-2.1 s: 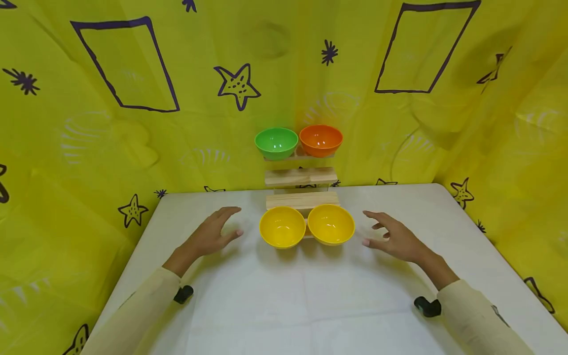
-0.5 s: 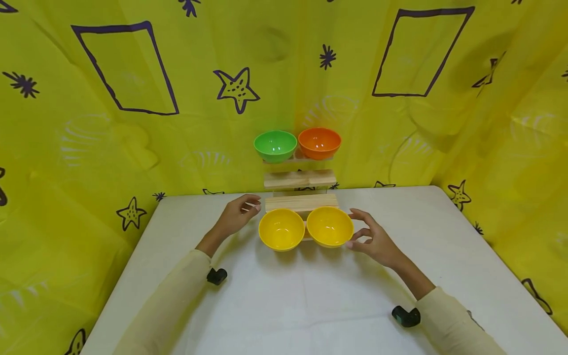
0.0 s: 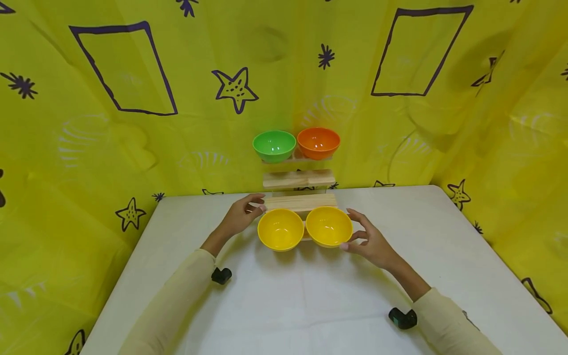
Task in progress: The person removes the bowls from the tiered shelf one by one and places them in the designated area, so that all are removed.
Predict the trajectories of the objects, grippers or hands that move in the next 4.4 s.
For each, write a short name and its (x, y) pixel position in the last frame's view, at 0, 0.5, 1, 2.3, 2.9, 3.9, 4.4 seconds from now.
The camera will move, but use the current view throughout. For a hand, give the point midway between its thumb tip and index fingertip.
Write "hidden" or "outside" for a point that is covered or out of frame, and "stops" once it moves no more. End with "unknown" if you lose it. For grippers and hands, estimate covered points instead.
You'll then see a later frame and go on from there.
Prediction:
yellow plastic bowl: (329, 227) (329, 227) (329, 226) (330, 227) (330, 226) (336, 229) (342, 234)

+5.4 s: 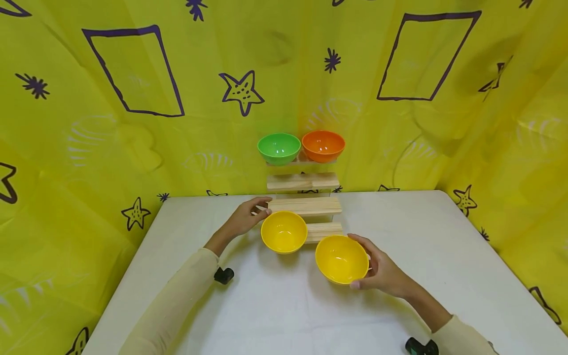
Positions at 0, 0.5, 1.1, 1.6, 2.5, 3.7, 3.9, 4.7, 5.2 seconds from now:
yellow plastic bowl: (342, 259) (334, 271) (322, 281) (310, 287) (289, 294) (263, 297) stops
right hand: (353, 259) (345, 269) (334, 278) (321, 284) (299, 290) (274, 292) (270, 292) (268, 296) (271, 298)

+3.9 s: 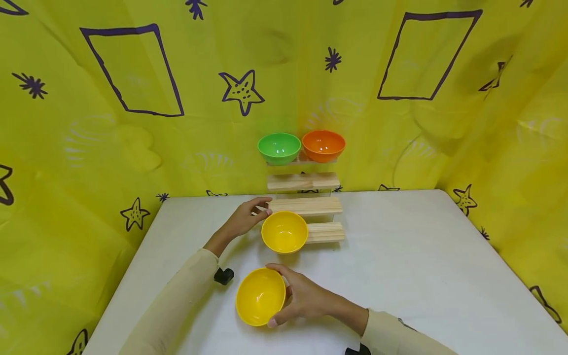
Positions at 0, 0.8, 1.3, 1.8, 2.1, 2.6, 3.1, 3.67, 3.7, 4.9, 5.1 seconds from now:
right hand: (271, 293) (269, 297) (272, 298) (273, 298) (274, 298) (282, 297) (301, 299) (318, 278) (319, 276) (307, 236) (302, 234)

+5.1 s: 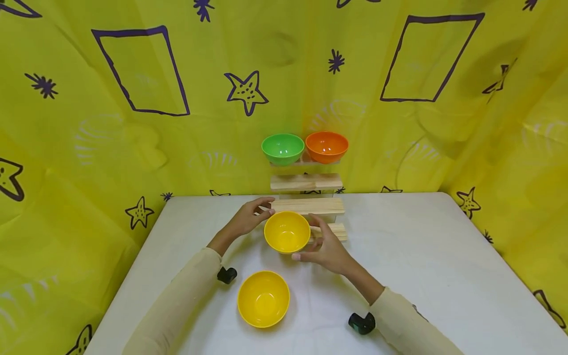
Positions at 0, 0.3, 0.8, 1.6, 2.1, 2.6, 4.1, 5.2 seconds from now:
yellow plastic bowl: (288, 232) (288, 232) (287, 231) (292, 232) (297, 232) (304, 234) (315, 249) (321, 264)
right hand: (304, 234) (298, 233) (295, 232) (299, 233) (306, 232) (313, 234) (325, 249) (330, 263)

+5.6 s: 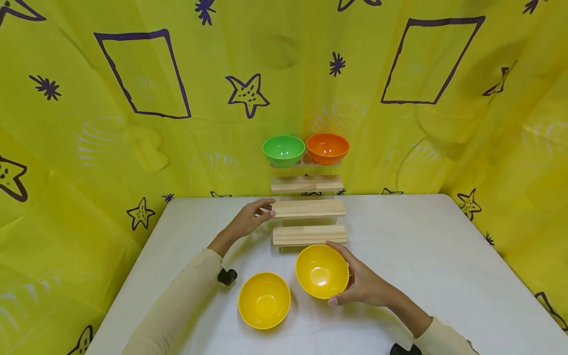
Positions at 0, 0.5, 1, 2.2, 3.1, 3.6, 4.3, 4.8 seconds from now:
yellow plastic bowl: (322, 271) (321, 277) (320, 286) (317, 292) stops
right hand: (332, 270) (332, 276) (329, 284) (327, 290) (327, 291) (327, 290) (334, 282) (347, 259)

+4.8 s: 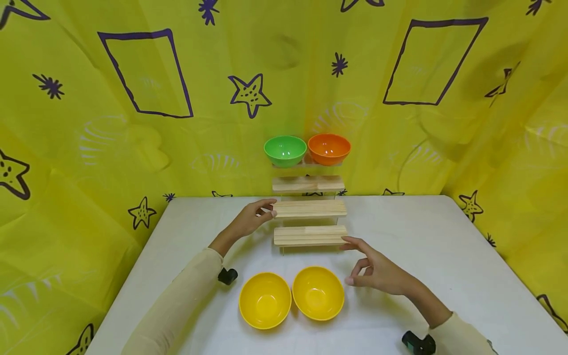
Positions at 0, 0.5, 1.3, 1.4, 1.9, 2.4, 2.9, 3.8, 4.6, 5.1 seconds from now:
right hand: (349, 259) (357, 233) (355, 195) (354, 190) (354, 169) (355, 151) (348, 145) (341, 144) stops

